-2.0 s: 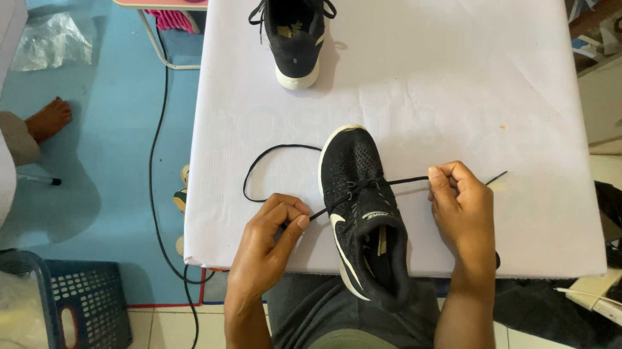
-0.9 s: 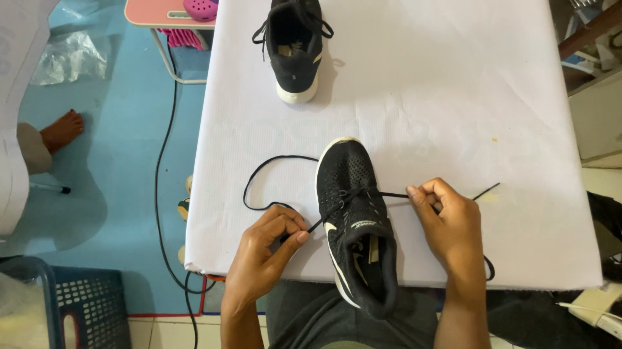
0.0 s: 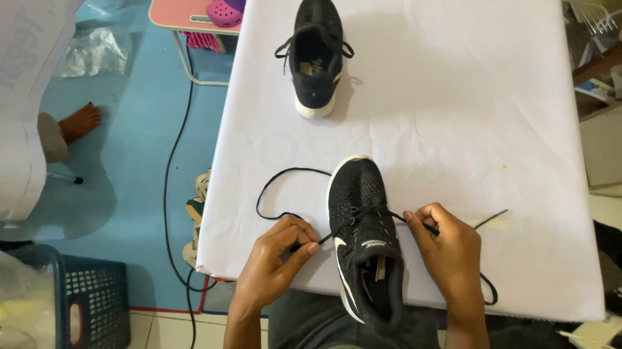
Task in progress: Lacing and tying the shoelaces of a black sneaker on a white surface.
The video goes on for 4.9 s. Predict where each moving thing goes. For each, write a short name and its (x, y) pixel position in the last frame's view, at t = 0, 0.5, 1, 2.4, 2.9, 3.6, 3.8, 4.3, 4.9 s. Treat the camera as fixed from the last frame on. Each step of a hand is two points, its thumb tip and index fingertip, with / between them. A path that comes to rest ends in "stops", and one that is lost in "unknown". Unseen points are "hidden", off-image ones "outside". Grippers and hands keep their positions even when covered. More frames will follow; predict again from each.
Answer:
black shoelace: (360, 213) (360, 212) (357, 212) (352, 213) (344, 219) (321, 234) (332, 236) (353, 217) (354, 204)
left hand: (317, 244)/(313, 254) (315, 242)/(313, 250) (315, 243)/(314, 247) (328, 222)/(327, 232) (344, 221)/(342, 231) (204, 240)/(210, 258) (301, 233)/(302, 238) (274, 225)/(270, 244) (167, 216)/(179, 234)
right hand: (407, 214)/(415, 230) (406, 213)/(412, 228) (407, 212)/(413, 227) (389, 224)/(387, 196) (348, 230)/(340, 200) (350, 238)/(349, 233) (322, 256)/(325, 221) (382, 216)/(368, 213) (410, 203)/(396, 197)

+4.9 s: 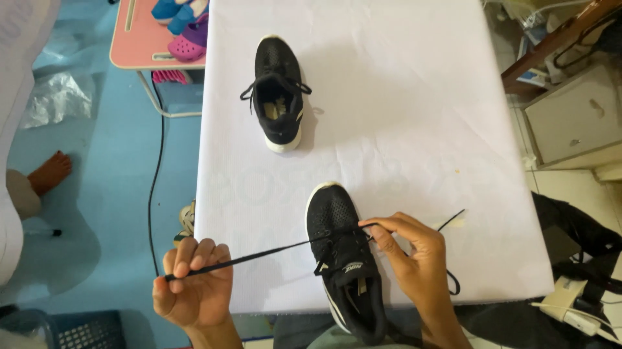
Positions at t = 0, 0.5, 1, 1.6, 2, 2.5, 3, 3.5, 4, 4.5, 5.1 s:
black shoelace: (326, 238) (313, 260) (329, 240) (330, 230) (330, 234) (338, 238) (333, 234) (349, 237) (358, 238) (371, 238) (379, 240)
left hand: (160, 277)/(173, 290) (185, 263)/(177, 260) (308, 239)/(310, 234) (317, 231)/(318, 231) (324, 235)/(325, 236) (331, 243)/(332, 243) (323, 236)/(324, 235) (344, 238)/(344, 242) (350, 237)/(345, 242) (300, 234)/(292, 252) (309, 234)/(311, 246)
right hand: (372, 230)/(360, 226) (341, 268)/(333, 228) (350, 241)/(358, 228) (372, 232)/(372, 228) (366, 232)/(365, 234) (355, 242)/(360, 241) (362, 238)/(363, 240) (364, 235)/(364, 240) (366, 238)/(363, 234) (407, 228)/(405, 229) (505, 221)/(503, 216)

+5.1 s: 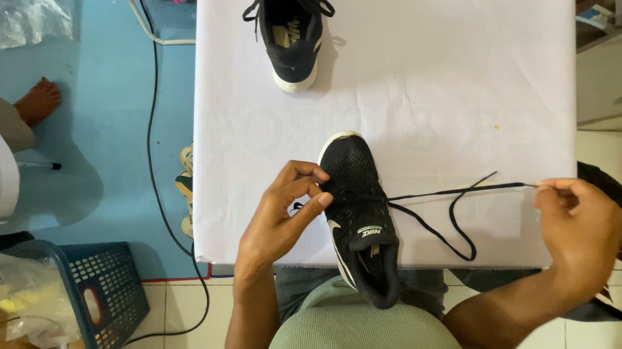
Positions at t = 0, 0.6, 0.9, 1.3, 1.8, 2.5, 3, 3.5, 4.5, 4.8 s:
black shoelace: (394, 199) (385, 202) (392, 200) (392, 199) (392, 198) (386, 204) (401, 208) (399, 197) (410, 212) (399, 208)
left hand: (326, 195)/(327, 208) (339, 196)/(340, 206) (340, 204)/(336, 214) (330, 206)/(333, 200) (334, 198)/(333, 197) (338, 203)/(337, 196) (344, 207)/(344, 197) stops
right hand: (545, 190)/(542, 183) (390, 208)/(389, 202) (432, 198)/(427, 204) (493, 188)/(490, 196) (486, 192)/(485, 191) (393, 210)/(395, 208) (437, 215)/(438, 222) (436, 198)/(447, 198) (502, 256)/(490, 238) (403, 199)/(395, 192)

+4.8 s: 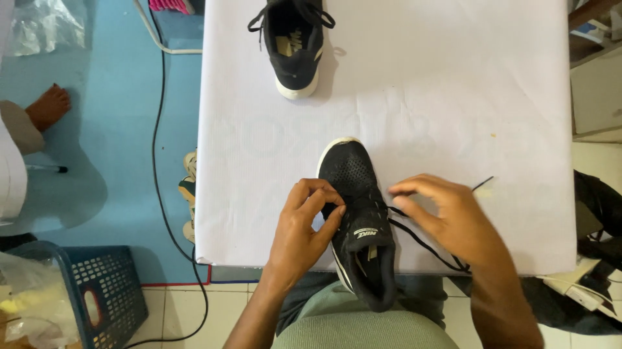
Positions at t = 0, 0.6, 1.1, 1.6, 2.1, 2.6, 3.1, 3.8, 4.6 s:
black shoelace: (397, 212) (396, 192) (396, 181) (385, 233) (379, 196) (398, 212) (405, 196) (385, 185) (382, 192)
left hand: (343, 206)/(342, 204) (344, 206)/(342, 205) (347, 207)/(347, 192) (379, 232)/(374, 223) (291, 178)/(293, 172) (344, 214)/(345, 170) (387, 237)/(386, 214) (342, 204)/(343, 196) (346, 202)/(348, 201)
right hand: (401, 203)/(393, 197) (406, 199)/(411, 195) (436, 170)/(424, 166) (383, 247)/(372, 226) (436, 213)/(422, 204) (424, 192)/(395, 164) (400, 218)/(393, 165) (439, 168)/(442, 145) (399, 186)/(389, 190)

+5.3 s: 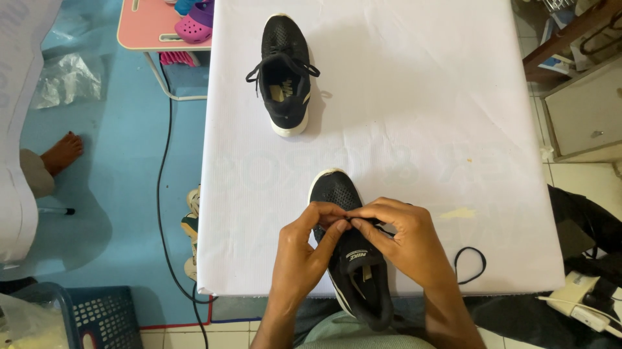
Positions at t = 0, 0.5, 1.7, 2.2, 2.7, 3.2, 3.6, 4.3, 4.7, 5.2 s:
black shoelace: (352, 216) (341, 216) (346, 237) (346, 234) (344, 236) (336, 238) (331, 241) (329, 238) stops
left hand: (343, 223)/(343, 216) (347, 233)/(335, 224) (337, 242)/(334, 246) (339, 239)/(335, 242) (334, 239)/(330, 246) (326, 240)/(327, 242) (325, 244)/(322, 244) (305, 247)/(306, 250) (242, 252)/(245, 255) (276, 244)/(275, 232)
right hand: (355, 223)/(347, 214) (346, 216)/(345, 218) (348, 236)/(360, 238) (348, 235)/(363, 240) (345, 238)/(361, 241) (340, 239)/(352, 242) (338, 237)/(345, 245) (337, 241)/(339, 243) (353, 228)/(354, 231) (353, 225)/(344, 216)

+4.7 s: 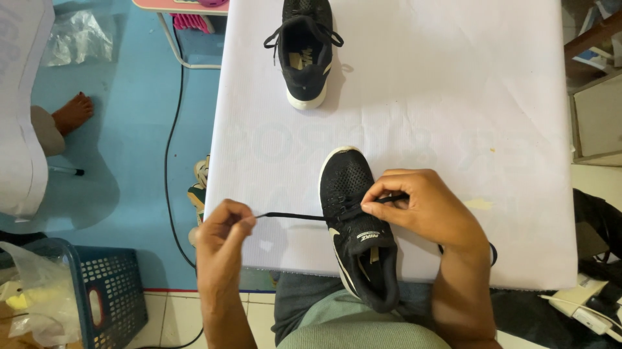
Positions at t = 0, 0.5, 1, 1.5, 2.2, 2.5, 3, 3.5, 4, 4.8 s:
black Nike sneaker: (359, 228) (357, 228) (357, 227) (358, 227) (361, 227) (377, 204) (369, 199) stops
black shoelace: (335, 215) (340, 211) (349, 207) (344, 213) (357, 209) (360, 198) (365, 186) (364, 189) (361, 188) (356, 198)
left hand: (250, 222)/(252, 225) (284, 217)/(284, 205) (331, 220)/(336, 215) (261, 212)/(261, 206) (338, 226)/(337, 224) (294, 222)/(298, 226) (354, 211)/(352, 205) (333, 216)/(333, 220) (315, 221)/(316, 236) (208, 252)/(249, 258)
right hand: (365, 207)/(366, 210) (367, 204)/(358, 194) (372, 206)/(360, 190) (390, 224)/(396, 189) (378, 247)/(383, 218) (413, 220)/(406, 199) (406, 210)/(398, 178) (403, 205)/(404, 171) (391, 203)/(412, 158) (399, 210)/(428, 156)

